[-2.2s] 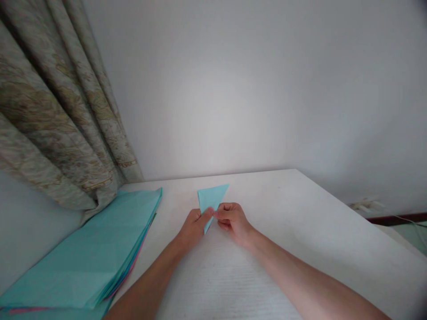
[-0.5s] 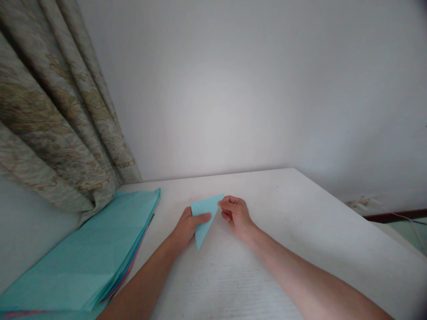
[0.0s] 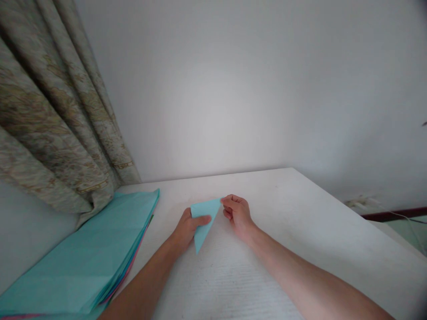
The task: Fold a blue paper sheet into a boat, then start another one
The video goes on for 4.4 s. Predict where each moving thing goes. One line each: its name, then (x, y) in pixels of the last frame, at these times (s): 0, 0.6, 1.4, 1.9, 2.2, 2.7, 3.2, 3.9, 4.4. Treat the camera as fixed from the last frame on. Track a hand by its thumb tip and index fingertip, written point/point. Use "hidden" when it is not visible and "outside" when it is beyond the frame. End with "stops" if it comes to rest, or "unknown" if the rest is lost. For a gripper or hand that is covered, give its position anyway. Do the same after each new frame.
light blue folded paper boat: (204, 215) (203, 215) (201, 212) (204, 215) (203, 214) (201, 212) (200, 209) (193, 199) (203, 203)
left hand: (213, 218)/(215, 214) (212, 218)/(214, 213) (209, 214)/(210, 211) (211, 219)/(214, 212) (211, 217)/(212, 213) (209, 211)/(208, 214) (207, 208)/(204, 214) (199, 199)/(193, 213) (210, 210)/(204, 223)
right hand: (222, 200)/(227, 206) (222, 197)/(227, 205) (214, 203)/(220, 211) (222, 196)/(227, 205) (220, 197)/(224, 206) (210, 209)/(216, 217) (206, 214)/(213, 222) (200, 234)/(206, 236) (204, 231)/(211, 234)

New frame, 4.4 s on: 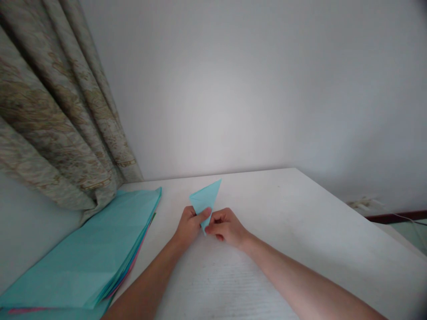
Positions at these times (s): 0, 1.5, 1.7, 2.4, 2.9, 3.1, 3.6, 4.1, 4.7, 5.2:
light blue folded paper boat: (205, 202) (207, 202) (211, 199) (212, 204) (218, 203) (215, 204) (217, 209) (214, 211) (214, 217) (210, 212)
right hand: (206, 229)/(213, 233) (213, 204)/(216, 215) (216, 201)/(219, 211) (214, 206)/(214, 204) (217, 209)/(212, 206) (215, 210)/(209, 210) (218, 207)/(212, 196) (222, 207)/(215, 198) (216, 211)/(210, 206) (218, 206)/(217, 200)

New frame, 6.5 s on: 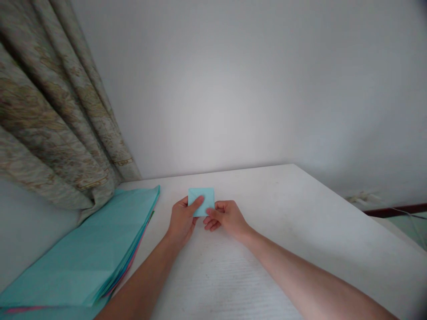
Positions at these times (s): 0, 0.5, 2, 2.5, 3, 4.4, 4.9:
light blue folded paper boat: (202, 202) (200, 202) (199, 204) (206, 203) (209, 210) (203, 203) (209, 210)
left hand: (204, 196)/(202, 198) (205, 198)/(204, 198) (202, 199)/(200, 202) (207, 201)/(207, 200) (213, 209)/(214, 208) (210, 204)/(207, 218) (216, 210)/(213, 224)
right hand: (205, 209)/(208, 216) (212, 202)/(219, 215) (206, 210)/(214, 218) (220, 196)/(219, 200) (215, 198)/(221, 209) (214, 202)/(220, 212) (216, 198)/(221, 209)

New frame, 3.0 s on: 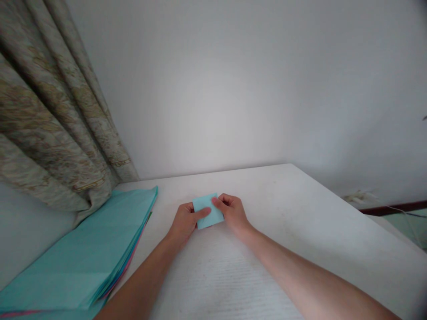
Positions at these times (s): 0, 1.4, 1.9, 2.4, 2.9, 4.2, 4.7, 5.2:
light blue folded paper boat: (207, 211) (201, 204) (207, 210) (208, 214) (201, 201) (200, 212) (203, 208) (203, 208)
left hand: (211, 209)/(212, 208) (208, 204)/(205, 218) (214, 210)/(211, 224) (215, 212)/(214, 227) (195, 195)/(197, 196) (203, 202)/(203, 206) (205, 203)/(206, 204) (206, 205)/(205, 210)
right hand: (213, 198)/(219, 209) (212, 202)/(218, 212) (214, 198)/(219, 209) (213, 200)/(216, 207) (203, 210)/(210, 215) (210, 202)/(211, 211) (210, 201)/(215, 211) (211, 199)/(212, 207)

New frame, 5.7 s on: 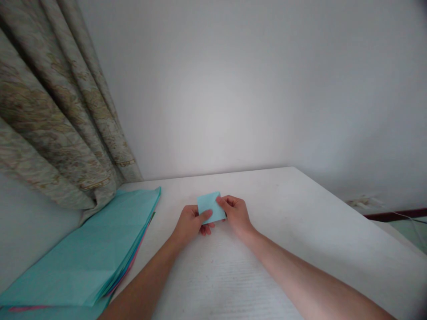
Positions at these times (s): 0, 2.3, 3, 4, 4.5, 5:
light blue folded paper boat: (211, 207) (198, 200) (211, 200) (211, 211) stops
left hand: (214, 208)/(212, 220) (203, 200)/(202, 213) (206, 199)/(206, 196) (205, 201)/(210, 205) (210, 204)/(212, 202) (214, 211)/(216, 211)
right hand: (217, 198)/(218, 208) (213, 257)/(197, 242) (219, 195)/(219, 206) (218, 198)/(218, 211) (216, 198)/(214, 205) (215, 204)/(211, 204)

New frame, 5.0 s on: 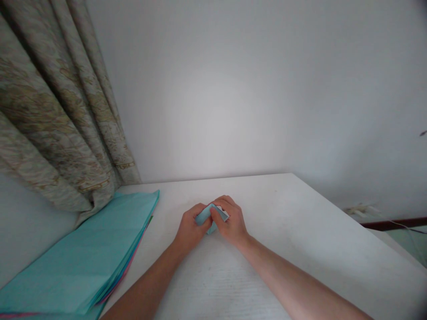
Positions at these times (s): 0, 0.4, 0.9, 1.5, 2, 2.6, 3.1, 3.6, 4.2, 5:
light blue folded paper boat: (209, 217) (208, 220) (209, 222) (206, 202) (204, 200) (206, 197) (206, 200) (212, 206) (208, 228) (204, 205)
left hand: (212, 216)/(214, 217) (212, 216)/(214, 215) (207, 206)/(209, 210) (181, 193)/(185, 190) (185, 194)/(187, 189) (199, 200)/(200, 198) (201, 202)/(200, 200) (213, 213)/(213, 206) (213, 215)/(210, 225) (199, 201)/(198, 215)
right hand: (213, 209)/(209, 208) (215, 208)/(212, 209) (218, 204)/(215, 207) (235, 194)/(231, 197) (218, 201)/(215, 205) (224, 195)/(219, 203) (216, 202)/(221, 213) (222, 198)/(224, 203) (211, 209)/(216, 212) (202, 226)/(210, 229)

